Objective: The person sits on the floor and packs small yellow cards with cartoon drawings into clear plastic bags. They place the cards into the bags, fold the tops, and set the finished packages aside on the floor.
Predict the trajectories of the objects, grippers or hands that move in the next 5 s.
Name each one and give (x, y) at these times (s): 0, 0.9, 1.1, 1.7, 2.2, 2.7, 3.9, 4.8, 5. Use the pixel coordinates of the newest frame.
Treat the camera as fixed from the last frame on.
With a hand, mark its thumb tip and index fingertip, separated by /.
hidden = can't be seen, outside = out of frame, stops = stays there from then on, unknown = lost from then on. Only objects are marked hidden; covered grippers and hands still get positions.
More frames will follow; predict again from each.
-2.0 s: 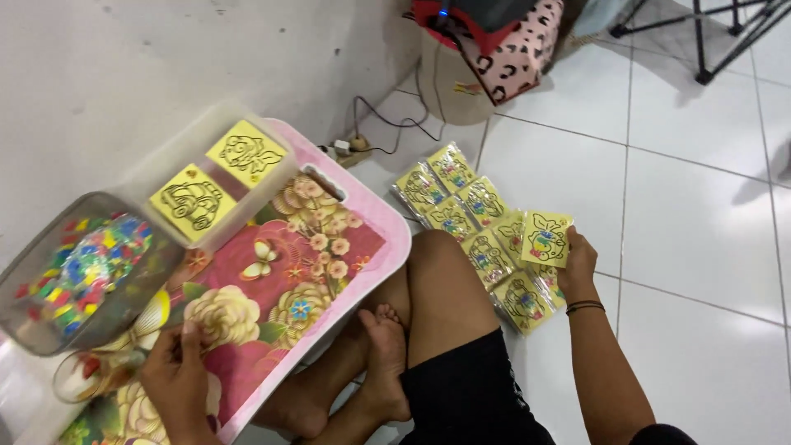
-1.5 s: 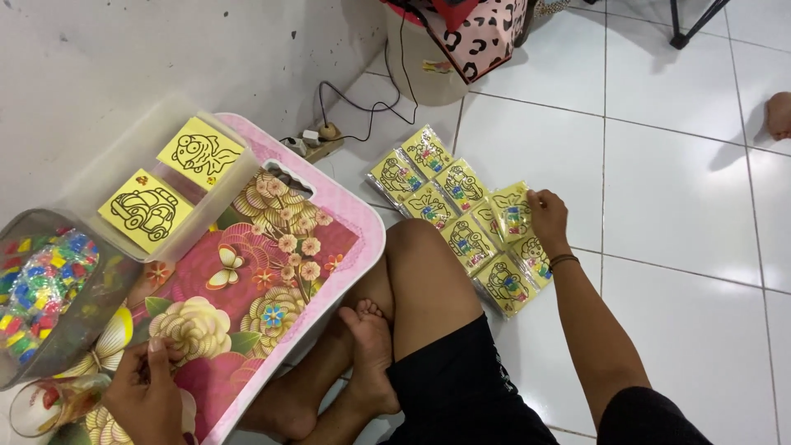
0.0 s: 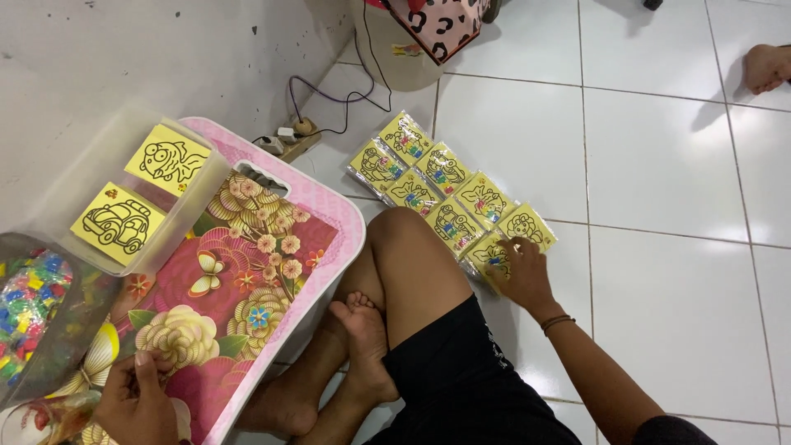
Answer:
left hand: (140, 356)/(155, 359) (142, 355)/(154, 360) (141, 355)/(153, 363) (146, 352)/(158, 358) (146, 352)/(157, 356) (144, 357)/(156, 361) (128, 371)/(144, 370) outside (4, 410)/(5, 401)
right hand: (487, 266)/(500, 243) (483, 278)/(478, 253) (480, 278)/(478, 252) (516, 242)/(513, 218) (518, 243)/(515, 217) (476, 206)/(470, 178) (168, 328)/(186, 309) (152, 311)/(180, 292) (152, 309)/(180, 292)

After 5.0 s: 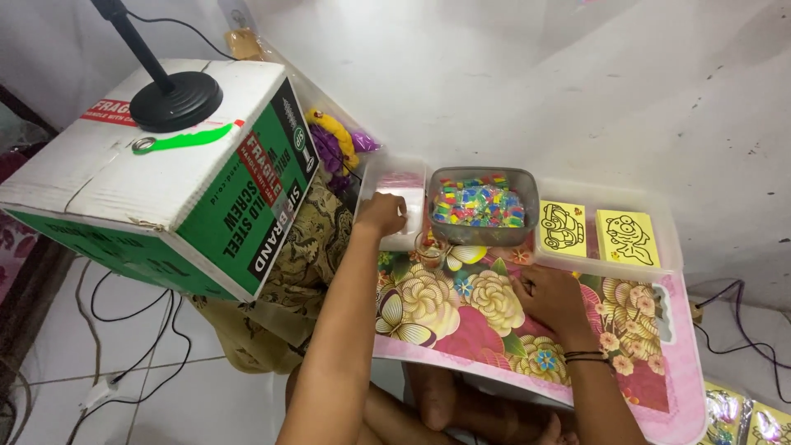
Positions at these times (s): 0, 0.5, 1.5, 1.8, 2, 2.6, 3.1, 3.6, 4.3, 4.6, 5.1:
clear plastic bag: hidden hidden (399, 168) (484, 178) (529, 259) (527, 285) (530, 289) (525, 287) (515, 281) (520, 277) (522, 275)
left hand: (402, 220)/(404, 217) (405, 221)/(409, 215) (392, 171)/(406, 161) (471, 193)/(487, 196) (513, 266)/(526, 267) (497, 292)/(504, 260) (474, 271)/(480, 261) (474, 269)/(497, 265) (497, 276)/(495, 286) (487, 272)/(486, 284) (490, 274)/(489, 282)
right hand: (512, 281)/(533, 295) (513, 282)/(533, 294) (517, 281)/(534, 293) (536, 281)/(536, 282) (565, 265)/(552, 293) (563, 280)/(560, 284) (583, 279)/(585, 279) (576, 278)/(573, 278) (561, 277)/(556, 277) (562, 276)/(559, 273) (575, 275)/(564, 271)

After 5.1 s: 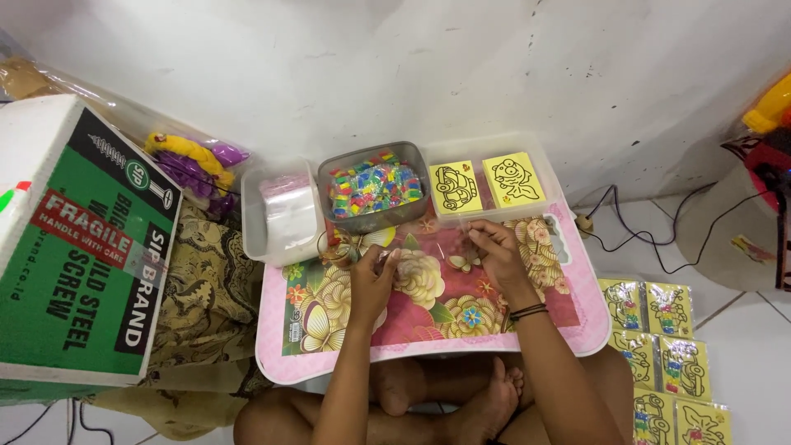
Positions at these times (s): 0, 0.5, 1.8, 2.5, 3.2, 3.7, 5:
clear plastic bag: (428, 245) (427, 248) (429, 247) (429, 250) (420, 242) (415, 237) (409, 241)
yellow car drawing card: (455, 187) (455, 187) (455, 187) (455, 187) (455, 187) (455, 187) (474, 233)
left hand: (398, 253)/(400, 261) (403, 255)/(406, 260) (401, 251)/(407, 263) (391, 246)/(401, 266) (380, 243)/(401, 263) stops
right hand: (474, 229)/(464, 228) (463, 229)/(455, 241) (469, 217)/(461, 239) (489, 214)/(473, 221) (517, 184)/(511, 181) (463, 184)/(483, 180) (491, 219)/(505, 197)

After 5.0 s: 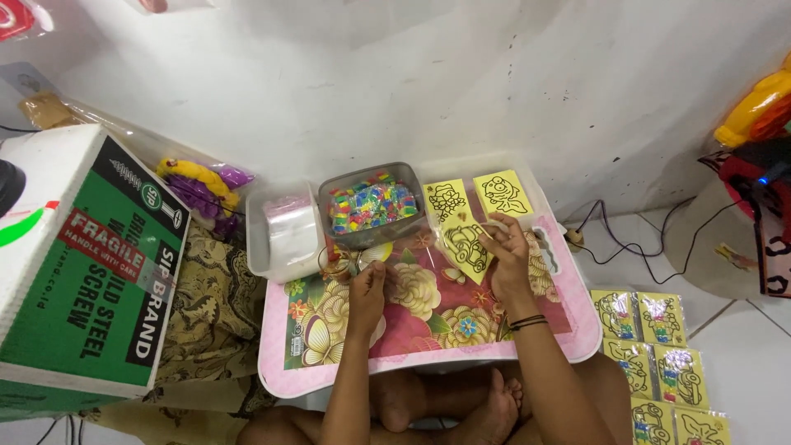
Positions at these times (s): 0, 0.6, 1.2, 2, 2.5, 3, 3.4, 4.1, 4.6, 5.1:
clear plastic bag: (405, 257) (404, 260) (398, 261) (362, 267) (360, 268) (361, 267) (362, 266) (388, 270) (393, 266) (395, 264)
left hand: (378, 262)/(397, 277) (381, 262)/(397, 278) (384, 262)/(390, 284) (396, 263)/(395, 278) (400, 263)/(388, 273) (387, 261)/(382, 258) (391, 261)/(387, 257) (403, 280)/(395, 281) (394, 276)/(388, 280) (397, 279)/(387, 279)
right hand: (482, 235)/(495, 214) (489, 237)/(500, 225) (503, 237)/(518, 226) (497, 239)/(498, 234) (496, 238)/(497, 234) (494, 239)/(496, 234) (494, 238)/(496, 234) (495, 238)/(496, 233) (495, 242)/(489, 236) (493, 244)/(481, 238)

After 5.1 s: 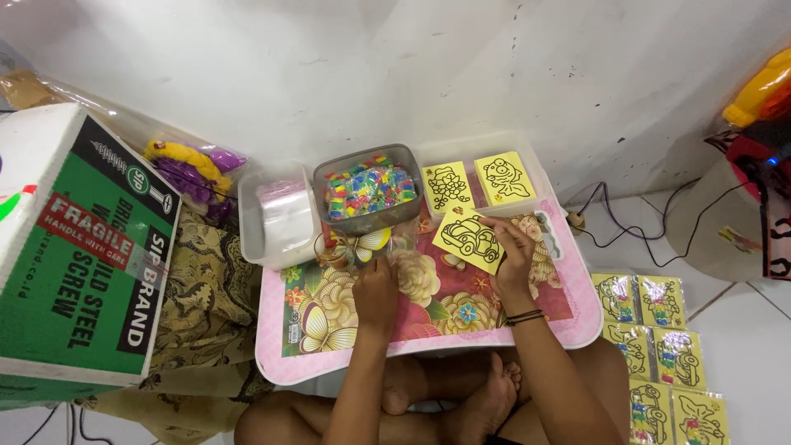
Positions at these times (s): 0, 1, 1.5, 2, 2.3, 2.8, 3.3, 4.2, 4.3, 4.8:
clear plastic bag: (395, 251) (406, 249) (405, 253) (407, 256) (407, 256) (408, 258) (407, 258) (411, 255) (415, 257) (430, 259)
yellow car drawing card: (470, 240) (463, 250) (461, 250) (459, 255) (457, 257) (457, 258) (457, 257) (457, 255) (453, 256) (441, 257)
left hand: (397, 266)/(387, 266) (375, 252)/(383, 270) (381, 253)/(388, 281) (381, 253)/(390, 280) (375, 253)/(387, 279) (380, 259)/(392, 285) (369, 256)/(385, 281) (377, 253)/(393, 277) (380, 254)/(392, 279) (411, 273)/(406, 259)
right hand: (497, 231)/(484, 225) (485, 231)/(469, 237) (460, 238)/(471, 245) (468, 233)/(471, 250) (469, 234)/(469, 253) (453, 244)/(468, 255) (465, 237)/(468, 255) (455, 244)/(481, 226) (455, 247)/(471, 230) (465, 238)/(474, 211)

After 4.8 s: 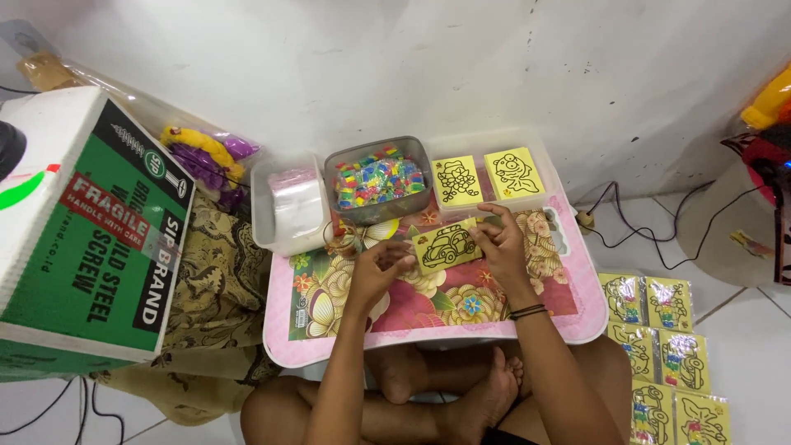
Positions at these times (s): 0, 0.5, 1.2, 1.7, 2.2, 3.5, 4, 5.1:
clear plastic bag: (435, 247) (437, 238) (425, 242) (411, 248) (420, 244) (417, 241) (417, 240) (420, 246)
yellow car drawing card: (446, 246) (441, 238) (422, 242) (408, 248) (418, 244) (415, 241) (415, 241) (414, 247)
right hand: (470, 228)/(480, 202) (463, 233)/(479, 207) (455, 237)/(455, 228) (431, 246)/(443, 242) (442, 240)/(450, 238) (440, 242)/(446, 230) (439, 238)/(444, 229) (460, 220)/(451, 224)

